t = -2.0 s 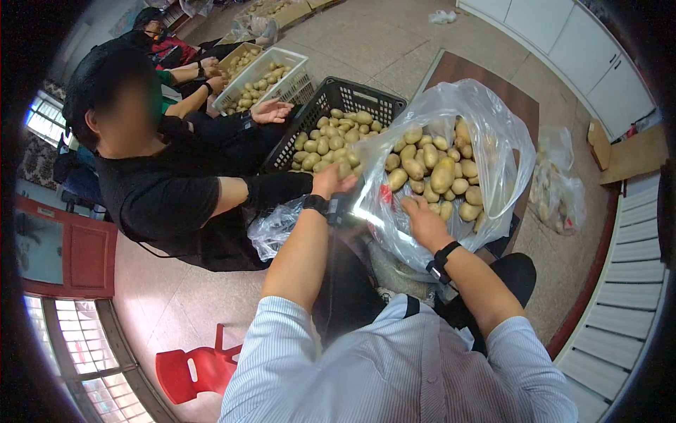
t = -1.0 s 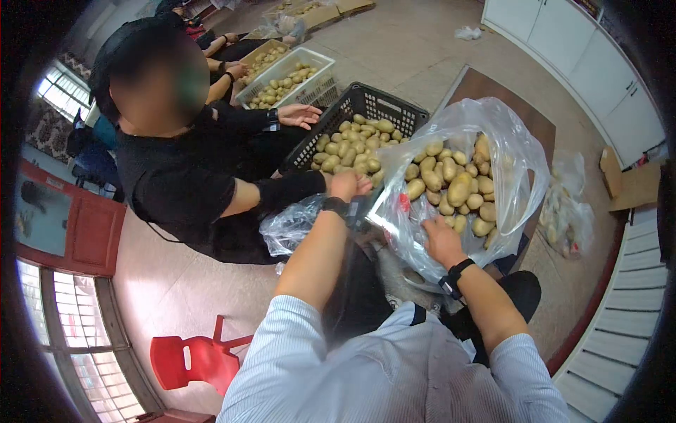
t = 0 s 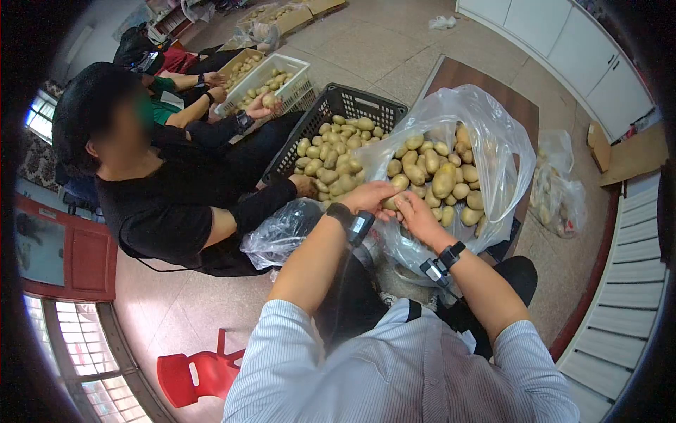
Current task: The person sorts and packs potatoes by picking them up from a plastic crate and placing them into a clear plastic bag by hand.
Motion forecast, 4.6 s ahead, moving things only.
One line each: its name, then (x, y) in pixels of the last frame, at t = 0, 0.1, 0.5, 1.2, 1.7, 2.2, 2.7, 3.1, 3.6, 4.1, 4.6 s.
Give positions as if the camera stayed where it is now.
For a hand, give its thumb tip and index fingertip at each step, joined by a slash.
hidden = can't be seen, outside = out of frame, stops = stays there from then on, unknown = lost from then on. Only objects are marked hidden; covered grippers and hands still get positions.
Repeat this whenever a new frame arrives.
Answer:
small oval potato: (392, 202) (390, 200) (356, 178) (334, 180) (332, 179) hidden hidden hidden hidden hidden hidden
small tan potato: (436, 214) (436, 214) (436, 215) (435, 213) (430, 220) (419, 217) (396, 201) (369, 183) (335, 180) hidden hidden
small yellow potato: (448, 216) (448, 216) (448, 216) (448, 216) (448, 216) (448, 216) (448, 216) (448, 216) (448, 214) (444, 217) (406, 206)
left hand: (397, 188)/(399, 195) (393, 186)/(395, 193) (351, 166)/(357, 172) (343, 185)/(330, 184) (340, 190)/(325, 189) (367, 177)/(366, 171) (400, 187)/(403, 195) (367, 174)/(371, 174) (338, 172)/(339, 176) (347, 176)/(346, 180) (382, 183)/(383, 188)
right hand: (398, 201)/(397, 199) (400, 203)/(398, 200) (435, 217)/(436, 206) (434, 227)/(430, 217) (433, 231)/(428, 218) (421, 216)/(422, 215) (401, 196)/(398, 199) (424, 220)/(425, 212) (446, 223)/(446, 215) (441, 223)/(442, 209) (402, 207)/(406, 203)

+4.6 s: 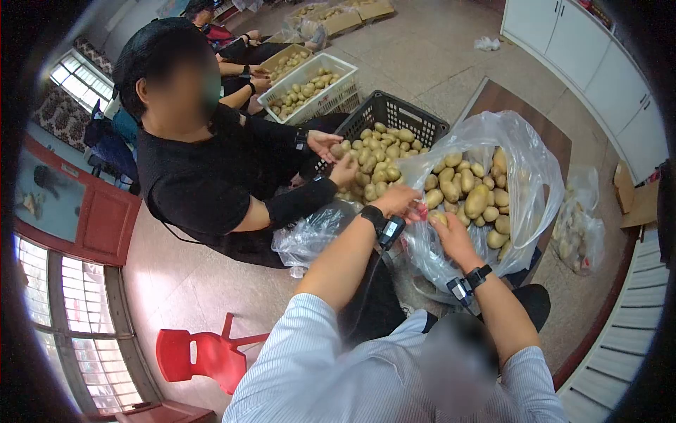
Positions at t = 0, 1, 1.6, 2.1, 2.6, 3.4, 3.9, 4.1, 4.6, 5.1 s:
small yellow potato: (438, 220) (388, 186) (375, 186) hidden hidden hidden hidden hidden hidden hidden
oblong tan potato: (505, 251) (502, 224) (497, 227) (483, 237) (461, 238) (433, 222) (395, 180) (379, 183) (371, 185) (380, 182)
plump yellow potato: (497, 238) (497, 238) (497, 238) (497, 238) (497, 238) (497, 238) (498, 237) (492, 236) (482, 245) (481, 247)
left hand: (420, 195)/(420, 200) (386, 177)/(388, 180) (380, 189)/(371, 188) (374, 192)/(365, 191) (420, 188)/(419, 192) (443, 213)/(443, 214) (393, 169)/(398, 172) (377, 173)/(382, 178) (374, 187)/(374, 190) (365, 186)/(363, 185)
right hand: (436, 221)/(440, 217) (499, 233)/(509, 216) (499, 237)/(504, 218) (483, 245)/(487, 230) (466, 234)/(465, 233) (451, 225)/(448, 223) (495, 239)/(503, 232) (489, 242)/(497, 235) (477, 254)/(482, 236) (474, 255)/(481, 237)

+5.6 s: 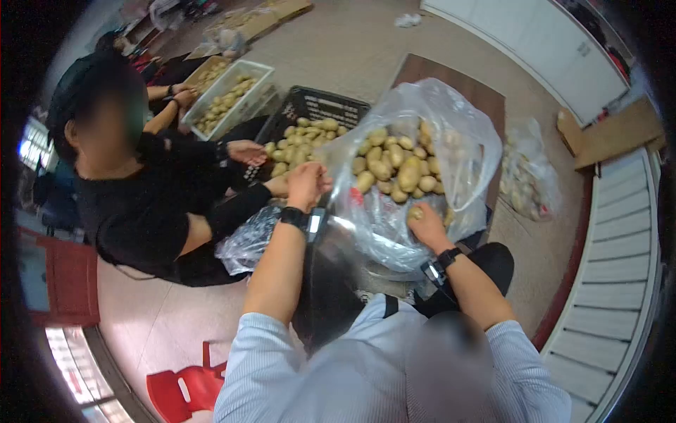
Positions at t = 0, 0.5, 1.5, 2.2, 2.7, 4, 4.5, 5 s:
plump yellow potato: (418, 214) (386, 196) (306, 176) (300, 182) (299, 182) hidden hidden hidden
large pale potato: hidden hidden hidden (444, 207) (423, 211) (410, 205) (380, 200) (358, 187)
left hand: (317, 164)/(320, 166) (377, 183)/(377, 187) (314, 182)/(305, 173) (296, 174)/(300, 178) (298, 179)/(300, 181) (348, 173)/(350, 178) (372, 181)/(371, 193) (360, 184)/(363, 180)
right hand: (413, 219)/(417, 207) (396, 192)/(388, 195) (452, 196)/(460, 195) (441, 208)/(453, 196) (420, 223)/(426, 199) (413, 204)/(408, 197) (390, 200)/(383, 198) (389, 189)/(382, 196)

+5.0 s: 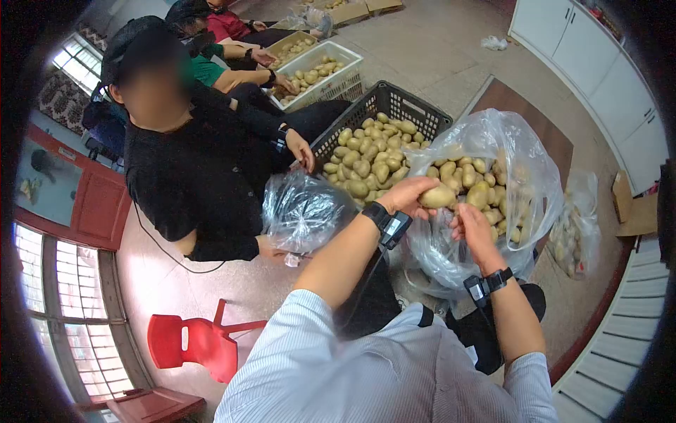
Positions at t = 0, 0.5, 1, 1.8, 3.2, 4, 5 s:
large pale potato: (437, 197) (380, 170) (371, 169) (368, 170) hidden hidden hidden
long slender potato: hidden (476, 232) (472, 235) (464, 217) (382, 169) (369, 178) hidden
large golden potato: (477, 196) (477, 196) (477, 196) (477, 196) (478, 194) (471, 204) (478, 216)
left hand: (438, 194)/(440, 190) (372, 155)/(376, 162) (363, 163)/(367, 168) (409, 177)/(408, 180) (378, 158)/(381, 157) (379, 176)/(368, 171) (417, 168)/(418, 166)
right hand: (463, 207)/(454, 211) (481, 229)/(488, 222) (471, 242)/(473, 230) (467, 225)/(462, 221) (469, 210)/(483, 188) (469, 220)/(482, 201) (476, 220)/(487, 209)

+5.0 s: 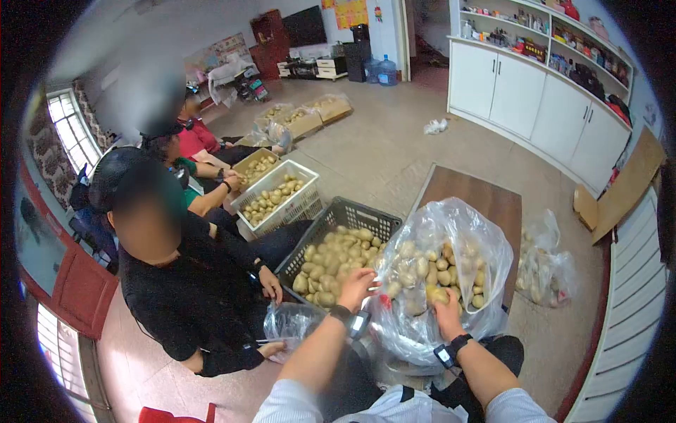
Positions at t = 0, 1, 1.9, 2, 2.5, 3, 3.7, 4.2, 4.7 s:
large golden potato: (438, 297) (396, 295) (330, 273) (335, 275) (337, 281) (337, 281) hidden hidden hidden
left hand: (371, 274)/(372, 271) (390, 282)/(396, 287) (321, 272)/(326, 272) (324, 273)/(327, 274) (387, 285)/(387, 280) (385, 282)/(380, 269) (379, 283)/(374, 272) (378, 276)/(374, 271) (387, 281)/(386, 284)
right hand: (436, 302)/(445, 289) (411, 284)/(406, 289) (419, 298)/(420, 297) (416, 296)/(416, 297) (398, 280)/(398, 284) (389, 269)/(388, 265) (470, 259)/(473, 249) (421, 308)/(414, 299) (417, 322)/(413, 308)

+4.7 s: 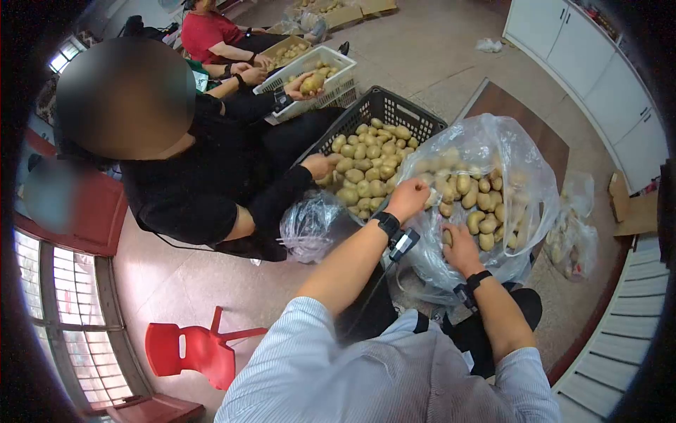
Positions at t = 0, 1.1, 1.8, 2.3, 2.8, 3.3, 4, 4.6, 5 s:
oval tan potato: (449, 237) (434, 201) (386, 177) (372, 174) hidden hidden hidden hidden hidden
round yellow potato: (487, 242) (487, 242) (478, 222) (479, 223) (480, 223) (477, 230) (441, 218) (425, 202) (410, 193)
left hand: (429, 190)/(426, 192) (436, 191)/(435, 196) (388, 168)/(389, 166) (369, 163)/(375, 171) (360, 168)/(358, 166) (370, 168)/(373, 169) (444, 200)/(442, 206) (432, 191)/(429, 197) (416, 183)/(416, 187)
right hand: (449, 245)/(448, 228) (451, 217)/(450, 212) (473, 234)/(480, 216) (483, 238)/(485, 227) (485, 236)/(485, 225) (471, 237)/(480, 224) (439, 220)/(441, 209) (469, 233)/(476, 219) (473, 234)/(475, 219)

